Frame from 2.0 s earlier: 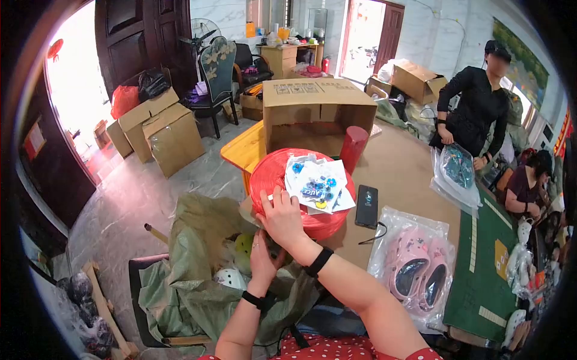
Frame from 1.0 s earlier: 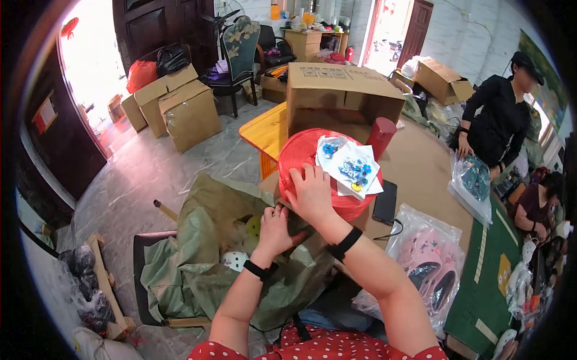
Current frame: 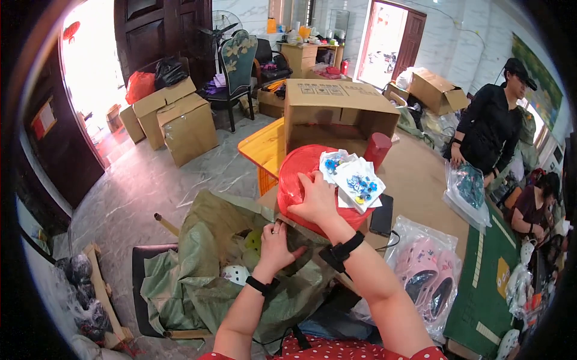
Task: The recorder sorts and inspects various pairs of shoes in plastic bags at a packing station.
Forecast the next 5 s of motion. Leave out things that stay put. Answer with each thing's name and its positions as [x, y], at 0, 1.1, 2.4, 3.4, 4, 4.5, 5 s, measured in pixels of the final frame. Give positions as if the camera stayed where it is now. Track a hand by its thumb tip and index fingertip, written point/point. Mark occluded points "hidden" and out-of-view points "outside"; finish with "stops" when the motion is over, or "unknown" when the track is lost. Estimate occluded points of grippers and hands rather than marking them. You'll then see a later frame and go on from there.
roll of red plastic twine: [325, 191] [312, 203] stops
green woven sack: [229, 268] [227, 278] [331, 315] stops
left hand: [304, 249]/[285, 224] [289, 299]/[277, 281] [381, 233]/[378, 201] [367, 220]/[364, 197] [396, 256]/[397, 223] [399, 299]/[393, 264] [392, 296]/[391, 267]
right hand: [292, 206]/[302, 174] [273, 234]/[286, 199] [434, 310]/[445, 302] [432, 309]/[442, 303] [444, 313]/[454, 306] [421, 315]/[439, 304] [423, 313]/[439, 303]

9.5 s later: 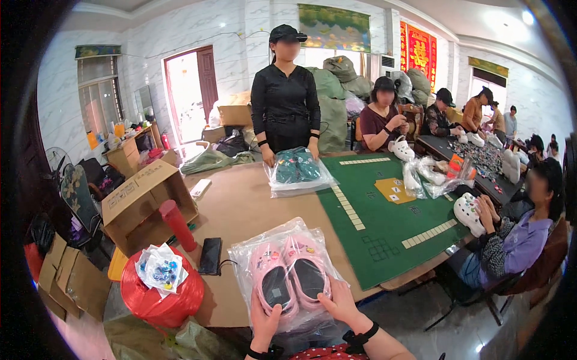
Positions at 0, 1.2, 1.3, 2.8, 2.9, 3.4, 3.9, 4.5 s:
left hand: [279, 307]/[258, 288] [277, 307]/[256, 289] [277, 307]/[256, 289] [280, 319]/[251, 296] [280, 319]/[252, 295] [280, 318]/[251, 294] [280, 319]/[251, 296] [269, 307]/[253, 290]
right hand: [319, 296]/[331, 275] [319, 297]/[331, 275] [319, 297]/[331, 275] [321, 309]/[332, 281] [321, 308]/[332, 281] [321, 307]/[331, 280] [321, 307]/[331, 281] [319, 299]/[329, 279]

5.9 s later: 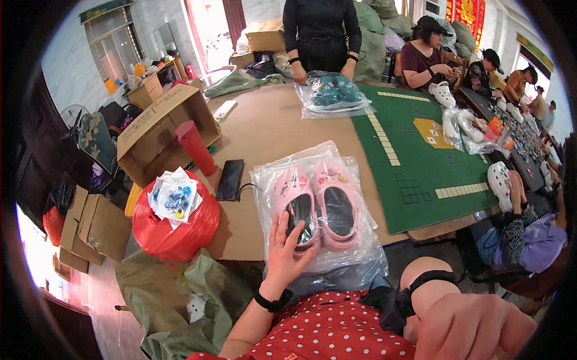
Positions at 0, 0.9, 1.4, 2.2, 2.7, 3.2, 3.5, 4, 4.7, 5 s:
left hand: [313, 248]/[303, 224] [313, 249]/[303, 224] [313, 249]/[303, 225] [313, 250]/[302, 224] [312, 250]/[302, 225] [312, 250]/[302, 225] [311, 250]/[299, 225] [283, 227]/[269, 214] [241, 178]/[218, 170] [240, 178]/[222, 169]

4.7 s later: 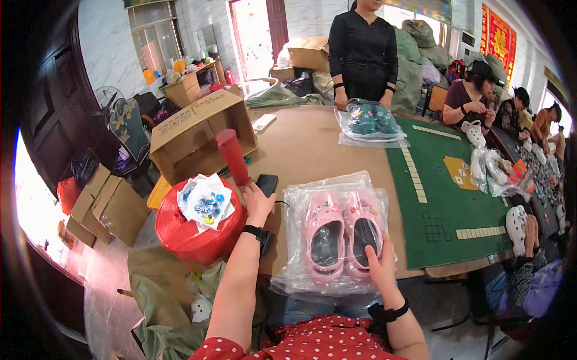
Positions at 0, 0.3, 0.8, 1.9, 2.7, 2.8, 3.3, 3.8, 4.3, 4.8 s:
pink clogs in clear plastic bag: [343, 234] [343, 233] [342, 234] [346, 232] [344, 233] [345, 233] [341, 233] [342, 231] [343, 223] [348, 219]
left hand: [273, 194]/[252, 181] [271, 193]/[255, 181] [273, 194]/[249, 179] [322, 273]/[305, 244] [319, 266]/[304, 238] [319, 264]/[304, 237] [320, 258]/[301, 236] [312, 258]/[305, 235] [309, 273]/[295, 236] [315, 263]/[299, 228]
right hand: [369, 249]/[385, 233] [368, 251]/[385, 234] [367, 250]/[383, 234] [368, 268]/[390, 246] [369, 259]/[385, 240] [369, 258]/[385, 239] [371, 254]/[384, 238] [364, 253]/[376, 237] [367, 262]/[388, 233] [366, 261]/[392, 230]

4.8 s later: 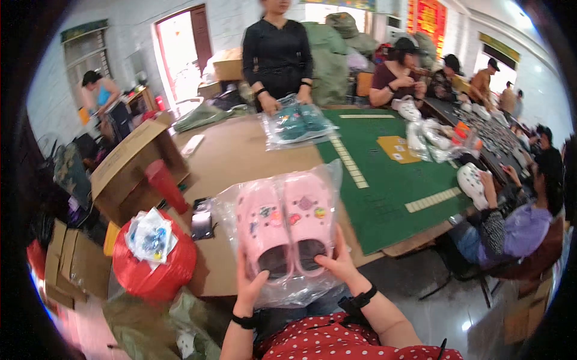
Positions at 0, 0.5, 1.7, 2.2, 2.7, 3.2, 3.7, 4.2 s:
left hand: [266, 274]/[240, 244] [273, 274]/[242, 244] [272, 277]/[242, 249] [276, 281]/[244, 252] [273, 279]/[244, 251] [266, 277]/[241, 251] [264, 276]/[241, 251] [264, 281]/[240, 255]
right hand: [315, 259]/[333, 222] [316, 254]/[329, 222] [324, 256]/[332, 225] [325, 252]/[332, 226] [323, 254]/[331, 226] [319, 256]/[329, 226] [320, 259]/[330, 226] [328, 256]/[333, 229]

